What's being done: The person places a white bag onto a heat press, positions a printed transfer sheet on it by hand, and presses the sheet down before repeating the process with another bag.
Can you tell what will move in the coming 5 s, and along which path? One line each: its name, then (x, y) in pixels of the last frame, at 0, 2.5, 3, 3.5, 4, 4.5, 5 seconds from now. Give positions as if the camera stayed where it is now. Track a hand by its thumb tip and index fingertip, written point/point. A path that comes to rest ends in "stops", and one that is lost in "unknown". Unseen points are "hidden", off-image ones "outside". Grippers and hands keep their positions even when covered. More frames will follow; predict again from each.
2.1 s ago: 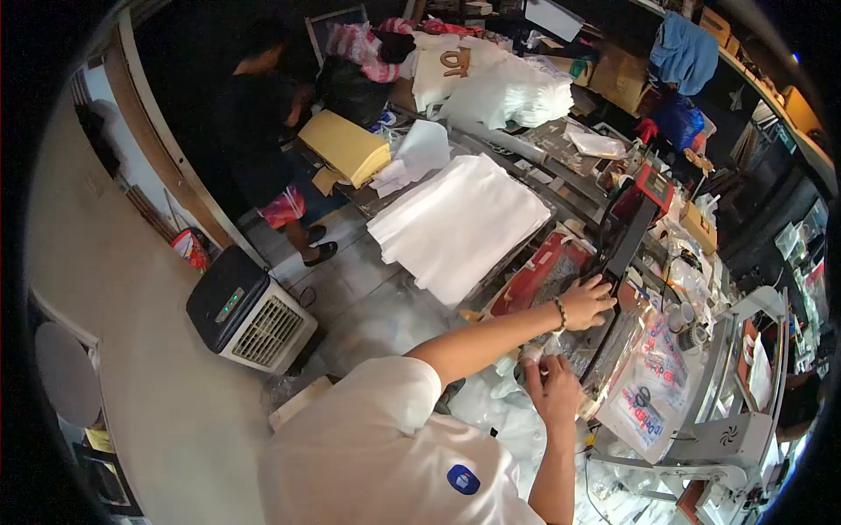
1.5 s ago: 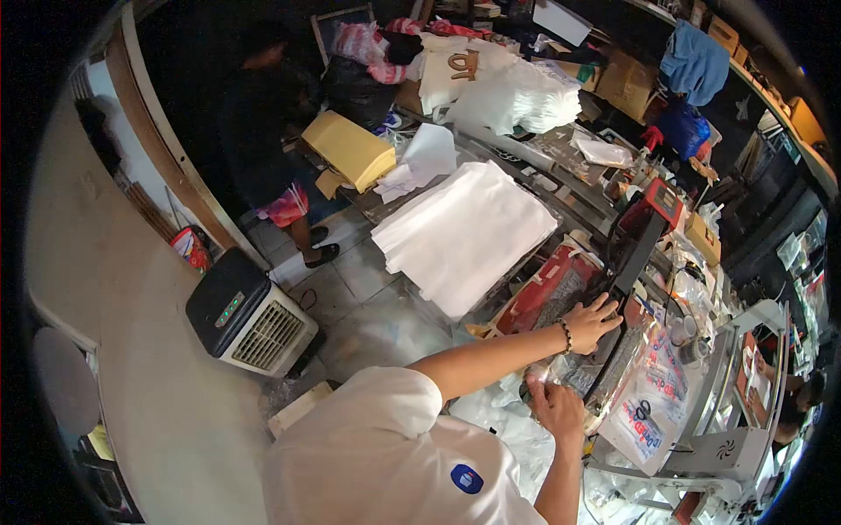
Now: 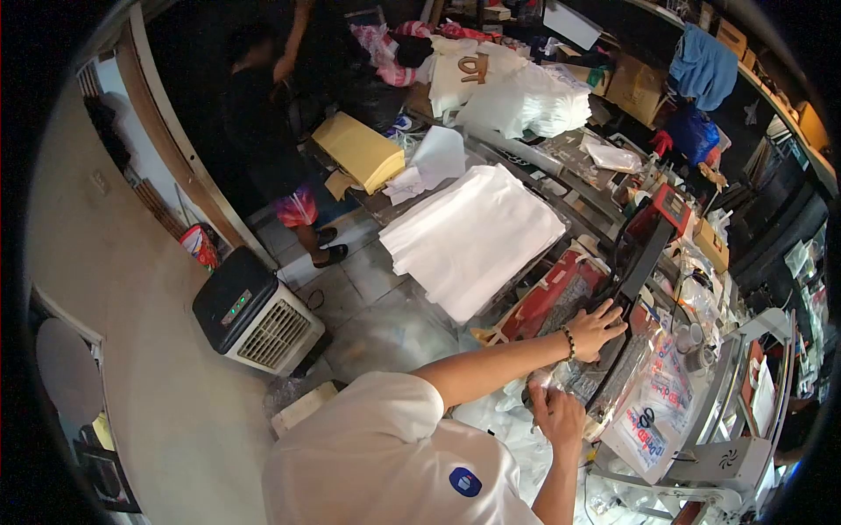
heat press upper platen with handle: (591, 331) (669, 235) stops
left hand: (593, 356)/(624, 322) (584, 310)/(584, 275) (562, 296)/(570, 281) (563, 305)/(570, 297) (574, 307)/(573, 307) (576, 303)/(576, 301) (573, 307)/(576, 300)
right hand: (535, 381)/(543, 402) (768, 197)/(765, 177) (592, 374)/(615, 360) (613, 379)/(635, 376) (618, 380)/(634, 376) stops

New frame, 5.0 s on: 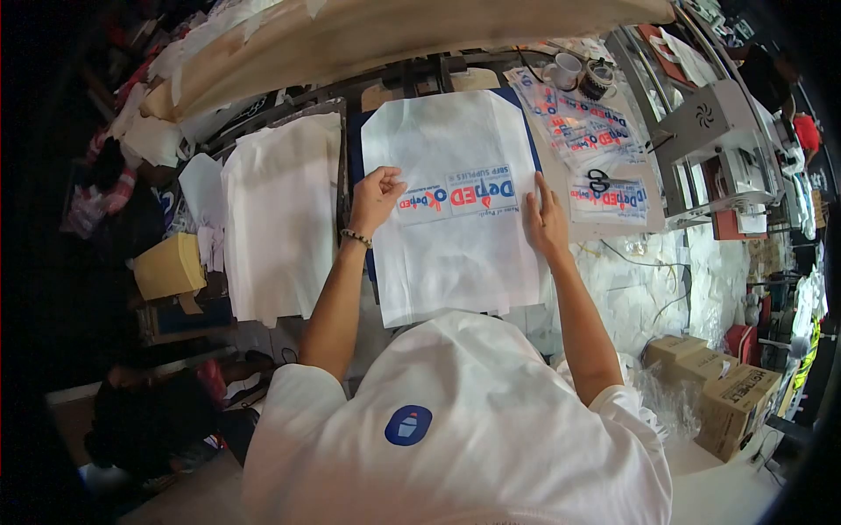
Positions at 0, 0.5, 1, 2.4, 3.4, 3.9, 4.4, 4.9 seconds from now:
left hand: (405, 180)/(400, 170) (417, 197)/(414, 197) (410, 193)/(406, 168) (593, 369)/(580, 354) (570, 396)/(555, 388) (568, 384)/(553, 377) (569, 379)/(554, 373) (568, 373)/(554, 367)
right hand: (531, 191)/(541, 169) (531, 195)/(533, 171) (525, 196)/(535, 172) (548, 333)/(558, 335) (538, 365)/(542, 371) (533, 356)/(538, 366) (541, 366)/(546, 377) (545, 366)/(548, 377)

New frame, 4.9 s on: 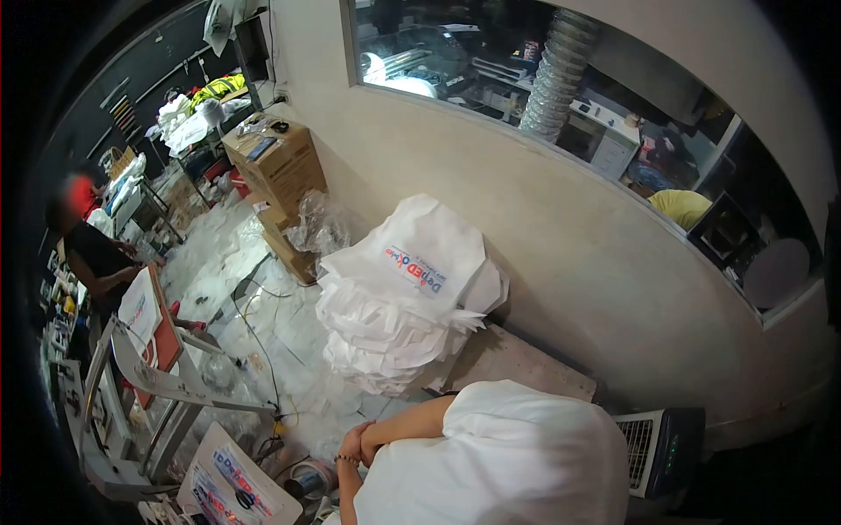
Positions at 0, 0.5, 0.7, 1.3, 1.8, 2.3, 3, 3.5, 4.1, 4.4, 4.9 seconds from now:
left hand: (365, 412)/(374, 421) (363, 417)/(371, 424) (362, 419)/(371, 427) (343, 440)/(344, 440) outside outside outside outside outside outside outside
right hand: (378, 437)/(383, 424) (376, 439)/(381, 427) (376, 438)/(381, 428) (341, 462)/(339, 458) outside outside outside outside unknown

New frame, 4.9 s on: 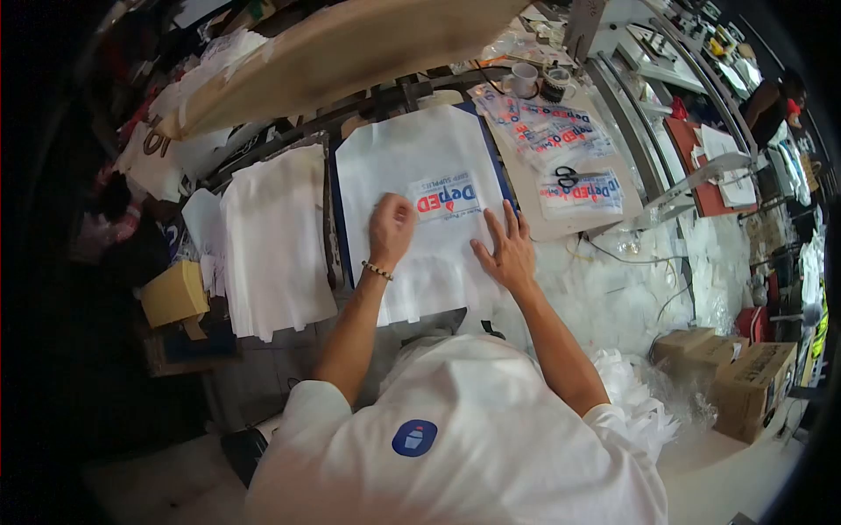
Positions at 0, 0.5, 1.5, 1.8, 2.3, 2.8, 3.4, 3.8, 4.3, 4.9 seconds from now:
white fabric bag: (423, 214) (423, 214) (423, 214) (423, 214) (423, 214) (427, 215) (484, 287) (667, 465) (639, 469) (623, 471)
white fabric bag: (276, 243) (276, 243) (276, 243) (276, 243) (276, 243) (276, 243) (282, 238) (279, 234) (297, 243) (352, 267)
clear printed transfer sheet: (436, 199) (439, 204) (447, 205) (442, 213) (428, 205) (425, 203) (494, 266) (697, 465) (647, 460) (621, 456)
left hand: (418, 210)/(416, 210) (453, 243)/(452, 243) (466, 237)/(463, 235) (485, 269)/(484, 268) (467, 321)/(465, 318) (320, 358)/(323, 359) (245, 237)/(226, 233) (235, 229)/(216, 221) unknown
right hand: (475, 237)/(489, 204) (475, 239)/(488, 207) (479, 242)/(491, 210) (484, 237)/(495, 209) (492, 231)/(502, 203) (488, 193)/(508, 189) (555, 290)/(584, 266) (662, 486)/(683, 496) unknown

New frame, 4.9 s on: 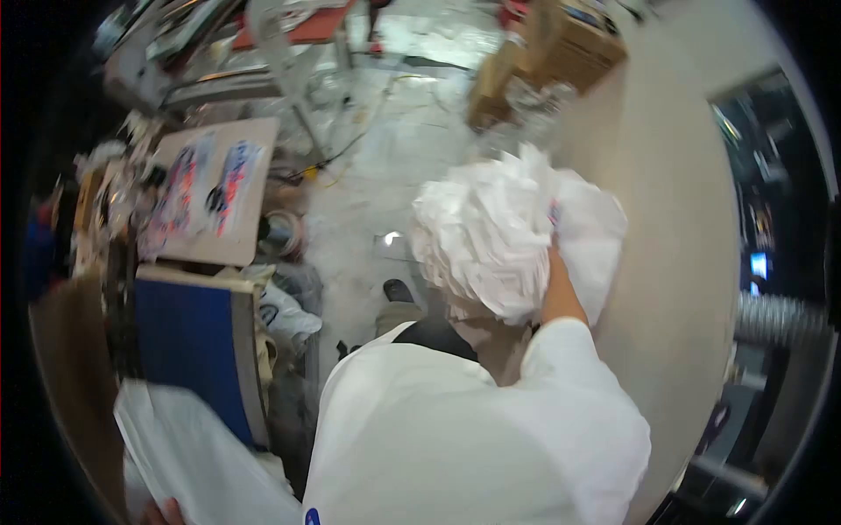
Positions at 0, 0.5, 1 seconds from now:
white fabric bag: (204, 459) (181, 346) (213, 341)
clear printed transfer sheet: (555, 217) (505, 94) hidden
left hand: (175, 507)/(154, 500) (140, 419)/(143, 413) (186, 398)/(183, 408)
right hand: (533, 233)/(548, 224) (530, 100)/(536, 97) (223, 197)/(211, 192)

